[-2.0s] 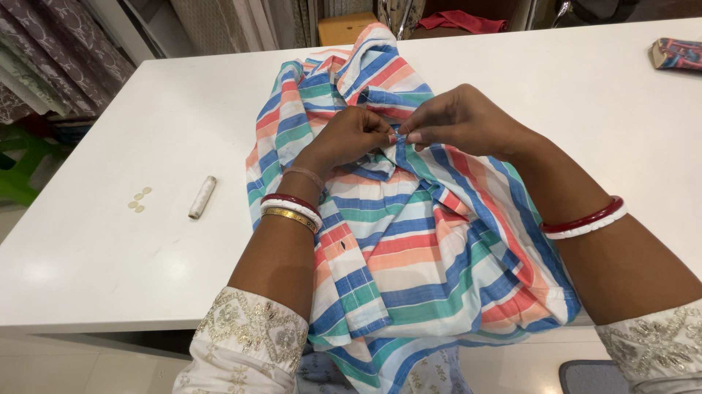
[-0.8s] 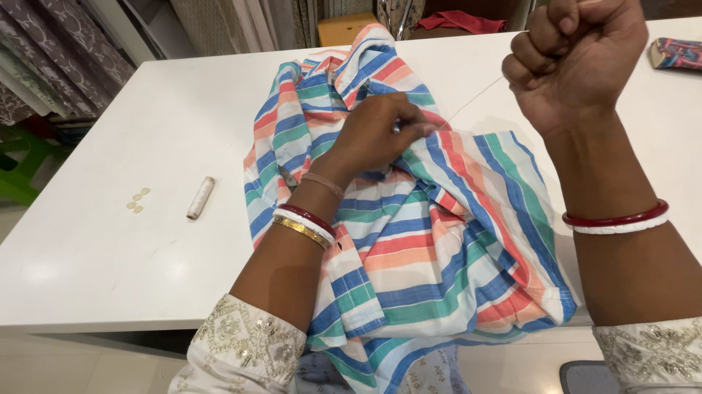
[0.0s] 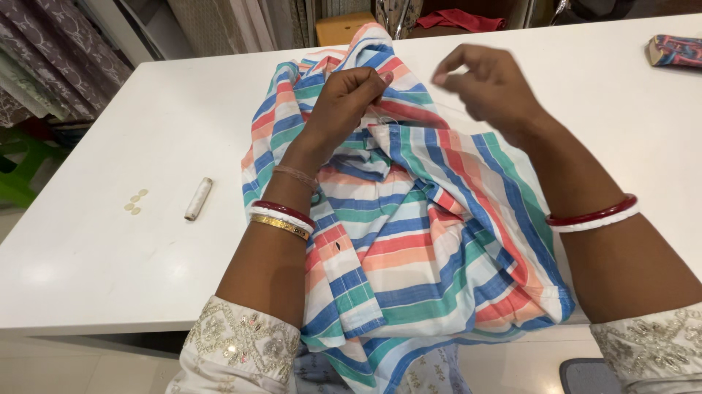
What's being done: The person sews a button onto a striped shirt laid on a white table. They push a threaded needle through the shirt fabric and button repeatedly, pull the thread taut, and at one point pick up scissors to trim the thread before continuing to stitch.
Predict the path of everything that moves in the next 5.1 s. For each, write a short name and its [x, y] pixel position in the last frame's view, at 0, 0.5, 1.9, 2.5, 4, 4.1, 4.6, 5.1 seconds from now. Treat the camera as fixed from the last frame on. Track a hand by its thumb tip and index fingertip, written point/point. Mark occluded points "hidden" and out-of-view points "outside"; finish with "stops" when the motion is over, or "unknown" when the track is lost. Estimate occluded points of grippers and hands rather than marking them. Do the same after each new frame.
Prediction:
needle with white thread: [434, 80] [395, 114] [449, 37] [478, 16] [359, 120] [344, 118] [273, 137] hidden
left hand: [384, 77]/[373, 108] [410, 89]/[408, 105] [392, 144]/[396, 141] [387, 148]/[394, 144] [354, 127]/[360, 117] [337, 123]/[344, 117] [273, 137]/[277, 133] [310, 183]/[285, 182]
right hand: [440, 81]/[438, 83] [393, 120]/[384, 117] [456, 41]/[451, 63] [486, 21]/[479, 48] [363, 193]/[384, 196] [360, 212]/[375, 211] [344, 210]/[361, 203] [352, 84]/[376, 94]

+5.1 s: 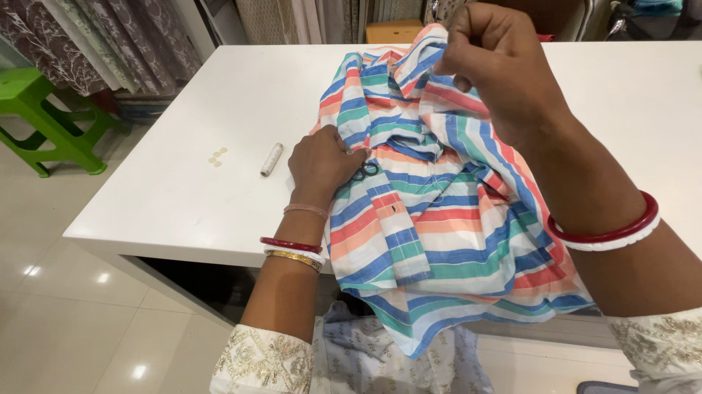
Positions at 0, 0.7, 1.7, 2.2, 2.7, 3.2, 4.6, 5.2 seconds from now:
small scissors: [361, 167] [348, 139] [454, 99] [467, 112] [481, 124] [471, 130] [478, 121] [391, 94]
left hand: [367, 156]/[343, 153] [357, 147]/[343, 162] [444, 76]/[447, 85] [452, 98]/[445, 97] [444, 125]/[439, 121] [439, 120]/[433, 121] [436, 113]/[430, 113] [416, 128]/[414, 118]
right hand: [439, 56]/[459, 65] [399, 140]/[408, 142] [465, 118]/[468, 87] [481, 132]/[478, 115] [500, 145]/[499, 145] [494, 149]/[490, 130] [491, 138]/[492, 118] [405, 119]/[419, 104]

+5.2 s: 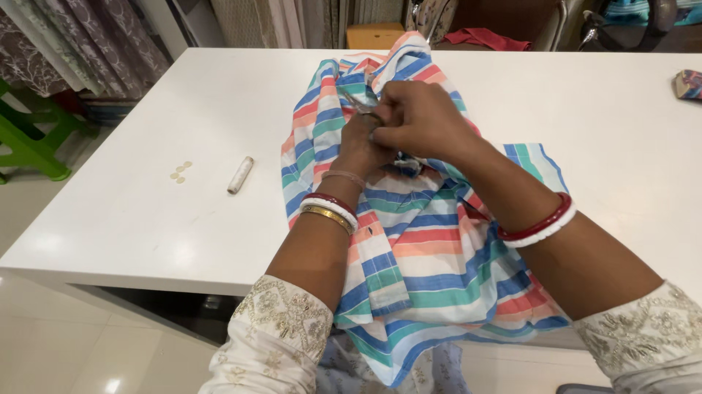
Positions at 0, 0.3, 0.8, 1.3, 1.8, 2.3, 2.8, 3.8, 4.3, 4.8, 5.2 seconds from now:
small scissors: [364, 109] [288, 149] [289, 169] stops
left hand: [394, 140]/[392, 130] [406, 129]/[400, 117] [413, 113]/[407, 104] [415, 111]/[416, 115] [415, 112]/[419, 120] [416, 116]/[419, 117] [421, 124]/[417, 116] [416, 119]/[414, 120] [415, 115]/[412, 123] [416, 116]/[416, 115] [418, 121]/[423, 114]
right hand: [379, 134]/[393, 119] [323, 144]/[316, 138] [309, 133]/[312, 126] [420, 118]/[420, 102] [430, 116]/[431, 107] [423, 120]/[429, 115] stops

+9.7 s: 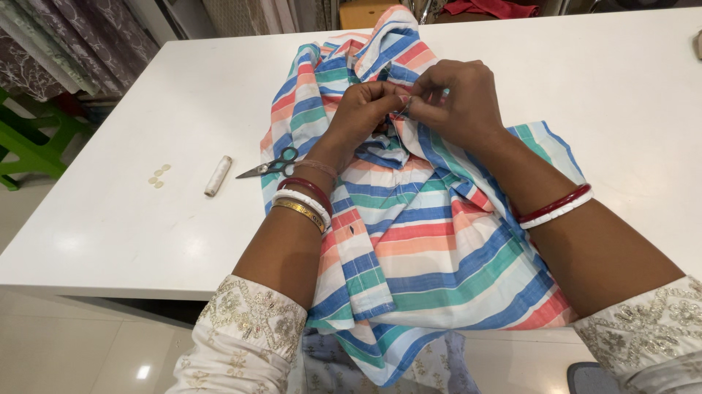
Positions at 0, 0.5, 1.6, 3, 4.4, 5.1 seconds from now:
needle with white thread: [406, 100] [411, 99] [409, 104] [311, 70] [400, 120] hidden
left hand: [406, 99]/[410, 101] [406, 103]/[408, 104] [404, 105]/[405, 104] [300, 84]/[309, 79] [394, 124]/[400, 117] [392, 128]/[385, 102]
right hand: [412, 101]/[417, 91] [421, 98]/[430, 91] [424, 107]/[424, 99] [422, 181]/[412, 186] [461, 237]/[452, 215] [445, 154]/[424, 142]

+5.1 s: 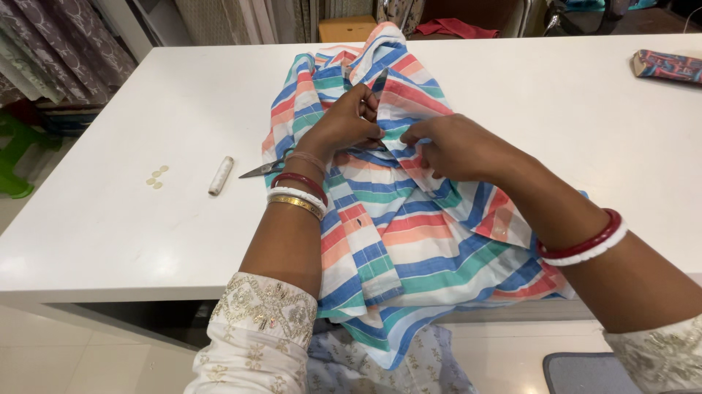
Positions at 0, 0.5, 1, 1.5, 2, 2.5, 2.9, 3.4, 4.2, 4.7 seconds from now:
striped shirt: [411, 199] [407, 198] [395, 191] [395, 191] [395, 191] [395, 191] [409, 199] stops
needle with white thread: hidden hidden hidden hidden hidden hidden hidden hidden [390, 141] [384, 97]
small cream button: [157, 185] [157, 185] hidden hidden hidden [269, 147] [395, 145] [395, 142] [393, 144] hidden
left hand: [382, 133]/[375, 110] [388, 138]/[381, 97] [174, 169]/[167, 163] [138, 180]/[140, 176] [171, 189]/[175, 179] [265, 150]/[268, 140] [387, 138]/[372, 126] [390, 130]/[382, 138] [390, 140]/[386, 132] [393, 146]/[380, 131]
right hand: [432, 155]/[412, 145] [409, 169]/[394, 150] [278, 172]/[262, 159] [171, 187]/[175, 188] [194, 186]/[191, 180] [281, 152]/[281, 140] [401, 147]/[402, 140] [401, 145]/[403, 138] [399, 144]/[399, 140] [388, 100]/[386, 92]

